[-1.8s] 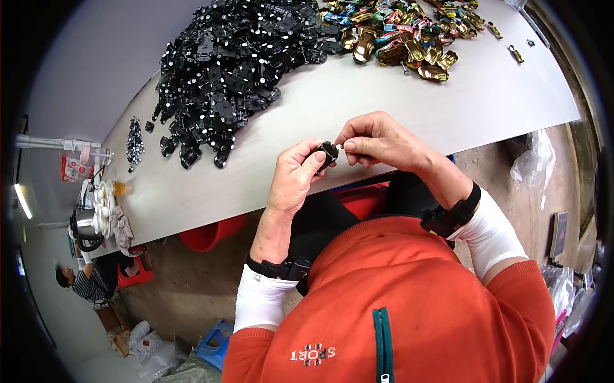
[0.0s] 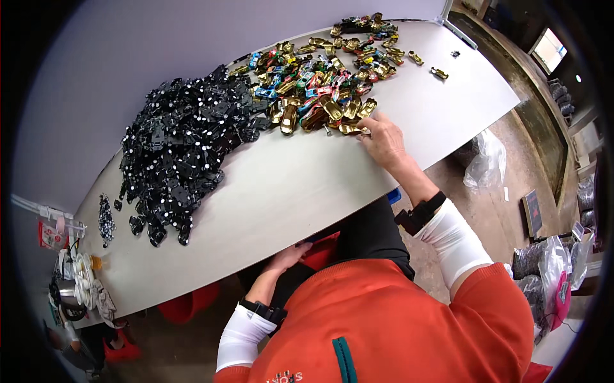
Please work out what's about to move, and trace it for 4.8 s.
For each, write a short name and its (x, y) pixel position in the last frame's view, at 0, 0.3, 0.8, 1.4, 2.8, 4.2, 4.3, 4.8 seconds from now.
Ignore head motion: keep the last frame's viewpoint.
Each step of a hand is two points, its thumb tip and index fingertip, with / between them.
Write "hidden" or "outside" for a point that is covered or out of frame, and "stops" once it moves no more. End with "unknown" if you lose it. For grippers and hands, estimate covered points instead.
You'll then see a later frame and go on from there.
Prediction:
green and gold toy car shell: (354, 128) (332, 143) (315, 156) (311, 155) (271, 177) (280, 174) (286, 170) (288, 178)
black toy car chassis: hidden hidden hidden hidden (262, 178) (254, 191) (257, 192) (259, 196)
left hand: (308, 240)/(305, 238) (252, 243)/(250, 231) (212, 163)/(179, 148) (196, 203)/(187, 195) (273, 186)/(256, 171) (247, 193)/(250, 182) (250, 194)/(253, 182) (249, 201)/(251, 180)
right hand: (365, 135)/(365, 128) (346, 142)/(345, 141) (323, 150)/(322, 142) (320, 161)/(316, 146) (287, 168)/(277, 176) (288, 186)/(290, 176) (294, 182)/(295, 168) (302, 180)/(293, 170)

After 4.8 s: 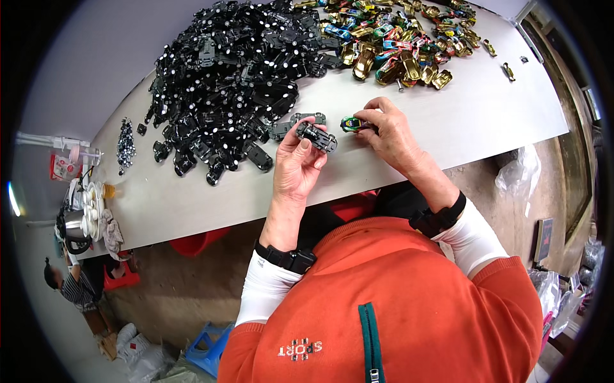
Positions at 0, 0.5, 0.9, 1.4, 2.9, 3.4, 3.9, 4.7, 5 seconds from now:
green and gold toy car shell: (356, 124) (370, 122) (364, 119) (343, 133) (334, 152) (343, 142) (335, 153) (342, 160) (336, 152)
black toy car chassis: (317, 137) (318, 139) (319, 140) (323, 142) (333, 156) (343, 147) (335, 154) (342, 161) (335, 153)
left hand: (306, 140)/(309, 118) (309, 142)/(312, 120) (310, 143)/(312, 119) (317, 144)/(318, 121) (335, 155)/(333, 136) (338, 152)/(334, 133) (332, 150)/(335, 145) (344, 158)/(344, 154) (340, 150)/(337, 144)
right hand: (364, 130)/(357, 117) (378, 112)/(399, 116) (365, 124)/(367, 124) (346, 142)/(344, 133) (343, 159)/(329, 128) (355, 144)/(352, 144) (373, 144)/(373, 140) (368, 164)/(365, 165) (362, 160)/(356, 159)

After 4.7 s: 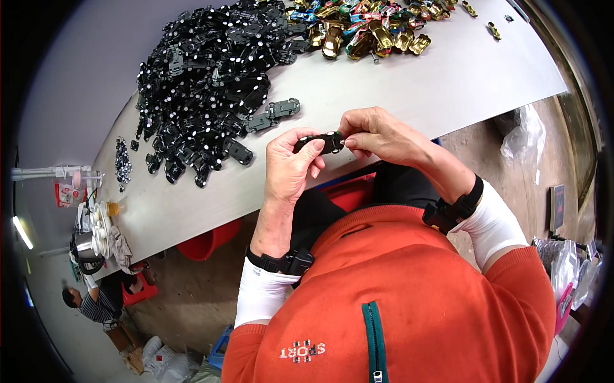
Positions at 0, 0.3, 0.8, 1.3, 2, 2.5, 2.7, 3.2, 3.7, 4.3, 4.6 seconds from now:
green and gold toy car shell: (320, 143) (313, 135) (313, 130) (312, 142) (317, 145) (319, 145) (345, 189) hidden hidden hidden hidden
black toy car chassis: (320, 144) (313, 136) (314, 132) (312, 145) (317, 146) (319, 147) (344, 189) hidden hidden hidden hidden
black toy car chassis: (284, 108) (284, 108) (284, 108) (284, 108) (284, 108) (284, 108) (284, 108) (284, 108) (309, 116) (301, 132) (299, 137)
small dark-handled screwdriver: hidden (347, 137) (346, 135) (346, 133) (361, 126) (371, 122) (375, 120) (361, 122) (344, 124) hidden hidden
left hand: (321, 140)/(322, 135) (316, 132)/(313, 127) (318, 125)/(311, 119) (316, 143)/(318, 136) (319, 143)/(325, 139) (320, 144)/(326, 141) (342, 189)/(348, 186) (350, 191)/(343, 179) (292, 129)/(292, 109) (292, 134)/(293, 115) (292, 139)/(293, 122)
right hand: (349, 143)/(346, 144) (342, 139)/(336, 140) (338, 132)/(335, 135) (344, 131)/(334, 134) (335, 139)/(330, 142) (333, 137)/(329, 140) (365, 107)/(359, 112) (309, 116)/(309, 97) (321, 99)/(318, 131) (395, 42)/(402, 44) (394, 38)/(394, 41)

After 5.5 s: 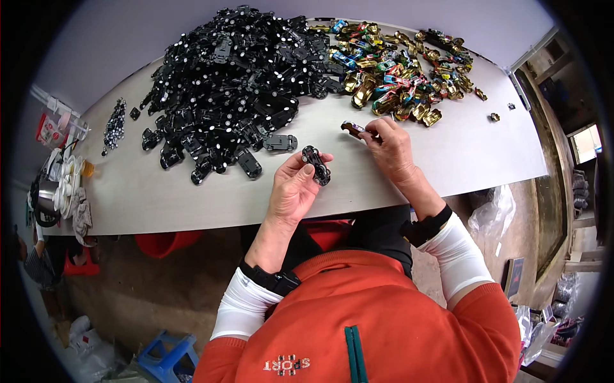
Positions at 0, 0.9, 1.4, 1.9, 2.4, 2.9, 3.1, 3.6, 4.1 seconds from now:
black toy car chassis: (316, 166) (319, 172) (352, 192) (309, 159) (310, 167) (317, 167) (321, 168) (328, 170) (334, 184)
purple multicolored toy car shell: (357, 130) (356, 175) (361, 168) (339, 158) (342, 151) (341, 164) (340, 162) (333, 165) (340, 186)
left hand: (309, 165)/(315, 152) (316, 172)/(322, 156) (354, 206)/(363, 180) (297, 152)/(311, 150) (307, 171)/(312, 154) (314, 174)/(314, 153) (320, 177)/(319, 154) (333, 182)/(329, 155) (338, 178)/(336, 158)
right hand: (363, 136)/(369, 133) (363, 163)/(362, 164) (362, 152)/(361, 161) (353, 165)/(353, 146) (346, 162)/(346, 153) (342, 174)/(343, 161) (341, 177)/(343, 162) (341, 181)/(335, 150) (341, 184)/(342, 144)

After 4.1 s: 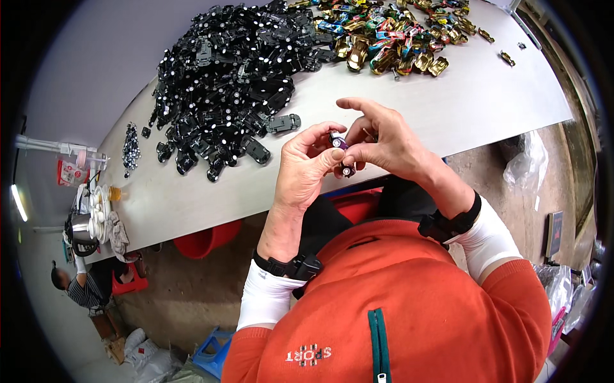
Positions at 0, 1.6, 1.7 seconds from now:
black toy car chassis: (341, 155) (322, 143) (324, 143)
purple multicolored toy car shell: (345, 155) (323, 141) (324, 141)
left hand: (340, 147)/(335, 128) (324, 136)/(320, 133) (325, 135)/(320, 132)
right hand: (346, 153)/(339, 112) (347, 146)/(344, 150) (347, 144)/(345, 147)

